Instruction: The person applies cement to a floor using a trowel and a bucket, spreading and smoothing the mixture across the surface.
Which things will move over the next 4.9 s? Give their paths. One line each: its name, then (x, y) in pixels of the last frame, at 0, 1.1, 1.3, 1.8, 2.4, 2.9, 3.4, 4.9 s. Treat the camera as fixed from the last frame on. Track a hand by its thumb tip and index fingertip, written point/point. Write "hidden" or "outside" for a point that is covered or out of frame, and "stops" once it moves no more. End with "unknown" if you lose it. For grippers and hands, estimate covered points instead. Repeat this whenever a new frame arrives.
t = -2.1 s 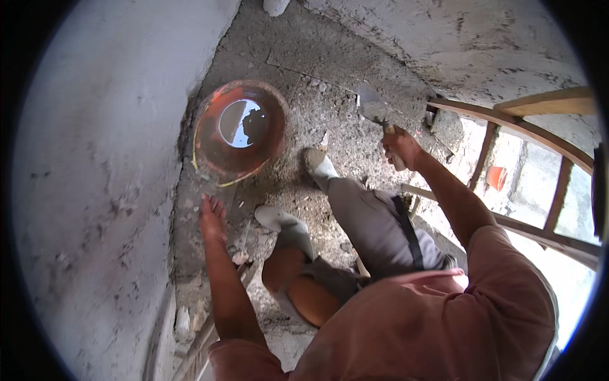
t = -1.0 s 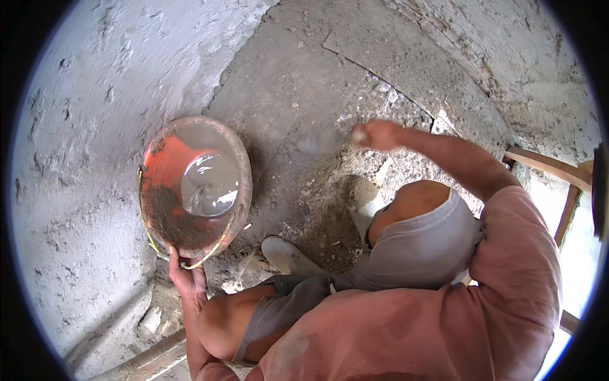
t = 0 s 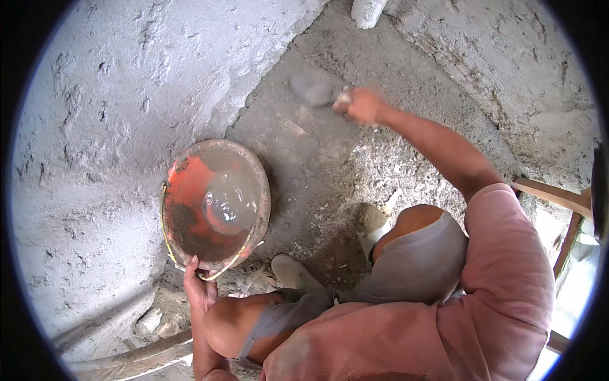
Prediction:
orange bucket with yellow handle: (216, 205) (239, 166) (250, 147) (254, 140) (252, 142) stops
metal trowel with pale handle: (316, 90) (309, 72) (326, 71) (291, 73) (325, 37) (341, 27) (317, 67) (321, 52)
left hand: (194, 258)/(194, 252) (200, 218)/(200, 216) (206, 192)/(210, 193) (215, 177)/(222, 176) (213, 188)/(218, 187) stops
right hand: (337, 108)/(341, 109) (329, 90)/(339, 95) (340, 84)/(354, 83) (337, 83)/(351, 81) (338, 39)/(349, 42) (343, 36)/(355, 40) (345, 91)/(357, 86) (354, 66)/(364, 63)

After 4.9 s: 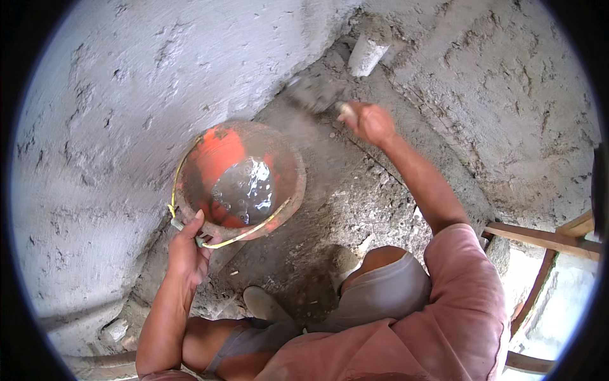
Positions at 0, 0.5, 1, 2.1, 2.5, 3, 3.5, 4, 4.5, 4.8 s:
orange bucket with yellow handle: (240, 180) (241, 179) (244, 179) (243, 178) (243, 177) (241, 178) (248, 178) (281, 158) (277, 159) (283, 160)
metal trowel with pale handle: (317, 97) (301, 104) (328, 91) (373, 67) (400, 69) (468, 241) (468, 221) (472, 225) (458, 200) (456, 168)
left hand: (199, 211)/(203, 214) (196, 212)/(198, 216) (198, 214)/(197, 217) (202, 211)/(205, 211) (201, 209)/(206, 208) (192, 210)/(198, 212) (192, 210)/(195, 212) (219, 191)/(218, 186) (231, 186)/(229, 181) (239, 189)/(234, 181)
right hand: (345, 115)/(355, 113) (322, 106)/(329, 116) (342, 104)/(352, 112) (386, 89)/(396, 96) (418, 100)/(424, 112) (463, 253)/(460, 258) (465, 225)/(460, 232) (463, 226)/(461, 233) (461, 208)/(464, 213) (450, 198)/(451, 200)

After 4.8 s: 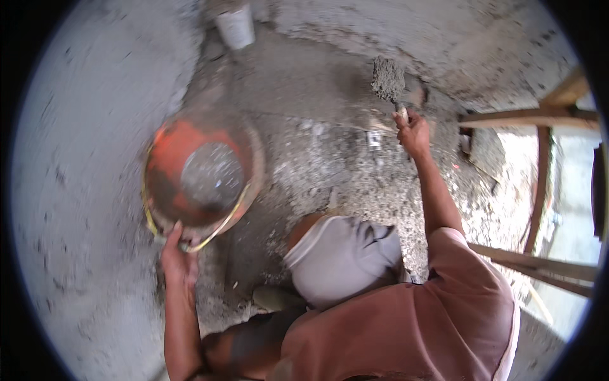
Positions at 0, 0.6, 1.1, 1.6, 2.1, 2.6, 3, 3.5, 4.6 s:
metal trowel with pale handle: (390, 82) (308, 81) (404, 127) (394, 123) (393, 91) (249, 100) (301, 89) (432, 130) (307, 101)
left hand: (180, 222)/(176, 215) (183, 217)/(180, 211) (179, 221)/(179, 214) (179, 223)/(177, 219) (179, 221)/(178, 216) (183, 220)/(182, 215) (183, 220)/(182, 213) (171, 229)/(175, 229) (179, 223)/(179, 221)
right hand: (398, 116)/(402, 117) (344, 119)/(351, 110) (405, 144)/(408, 151) (399, 138)/(402, 149) (392, 105)/(395, 112) (297, 124)/(304, 118) (333, 120)/(342, 124) (427, 153)/(432, 150) (337, 136)/(340, 130)

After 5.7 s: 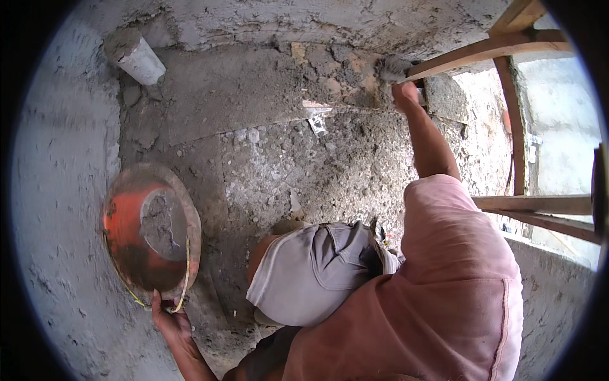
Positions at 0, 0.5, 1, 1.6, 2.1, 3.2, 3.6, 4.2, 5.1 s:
metal trowel with pale handle: (393, 72) (370, 59) (327, 52) (225, 76) (153, 112) (153, 148) (142, 129) (136, 107) (137, 119)
left hand: (154, 293)/(157, 292) (154, 292)/(157, 290) (157, 286)/(158, 286) (161, 287)/(161, 285) (161, 288)/(162, 286) (162, 285)/(162, 283) (162, 287)/(162, 285) (163, 283)/(162, 280) (160, 266)/(162, 260)
right hand: (395, 87)/(398, 90) (382, 84)/(385, 85) (341, 73)/(344, 74) (174, 162)/(187, 161) (169, 110)/(184, 106) (168, 147)/(183, 140) (155, 125)/(168, 120) (140, 105)/(154, 97) (162, 124)/(178, 128)

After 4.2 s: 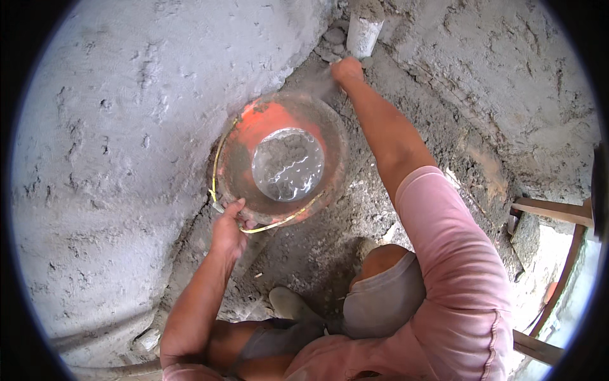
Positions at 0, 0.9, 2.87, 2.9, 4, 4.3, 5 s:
metal trowel with pale handle: (326, 61) (364, 75) (379, 108) (378, 117) (365, 81) (329, 74) (337, 71)
left hand: (243, 201)/(241, 198) (258, 187)/(260, 185) (240, 193)/(243, 190) (239, 193)/(242, 190) (238, 194)/(239, 194) stops
right hand: (332, 63)/(344, 68) (383, 98)/(386, 111) (400, 124)/(411, 122) (401, 129)/(411, 128) (378, 91)/(390, 90) (368, 95)/(382, 86) (351, 79)/(364, 81)

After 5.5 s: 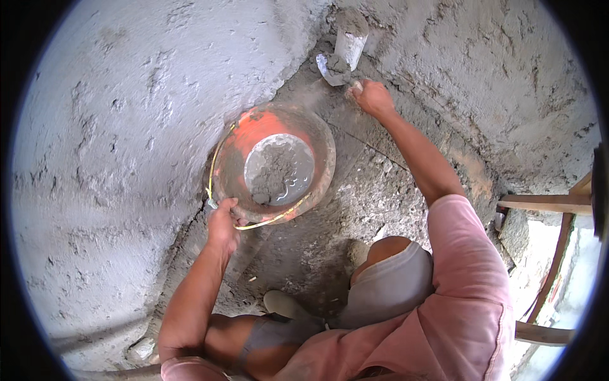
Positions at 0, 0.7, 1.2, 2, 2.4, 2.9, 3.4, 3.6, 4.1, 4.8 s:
metal trowel with pale handle: (333, 72) (389, 138) (393, 117) (389, 142) (379, 101) (358, 112) (414, 149) (427, 136) (397, 97) (416, 142)
right hand: (353, 90)/(364, 85) (403, 149)/(411, 155) (402, 126)/(412, 131) (405, 154)/(414, 158) (387, 109)/(397, 113) (382, 138)/(394, 135) (421, 160)/(428, 170) (433, 143)/(436, 156) (414, 125)/(423, 120) (426, 154)/(433, 160)

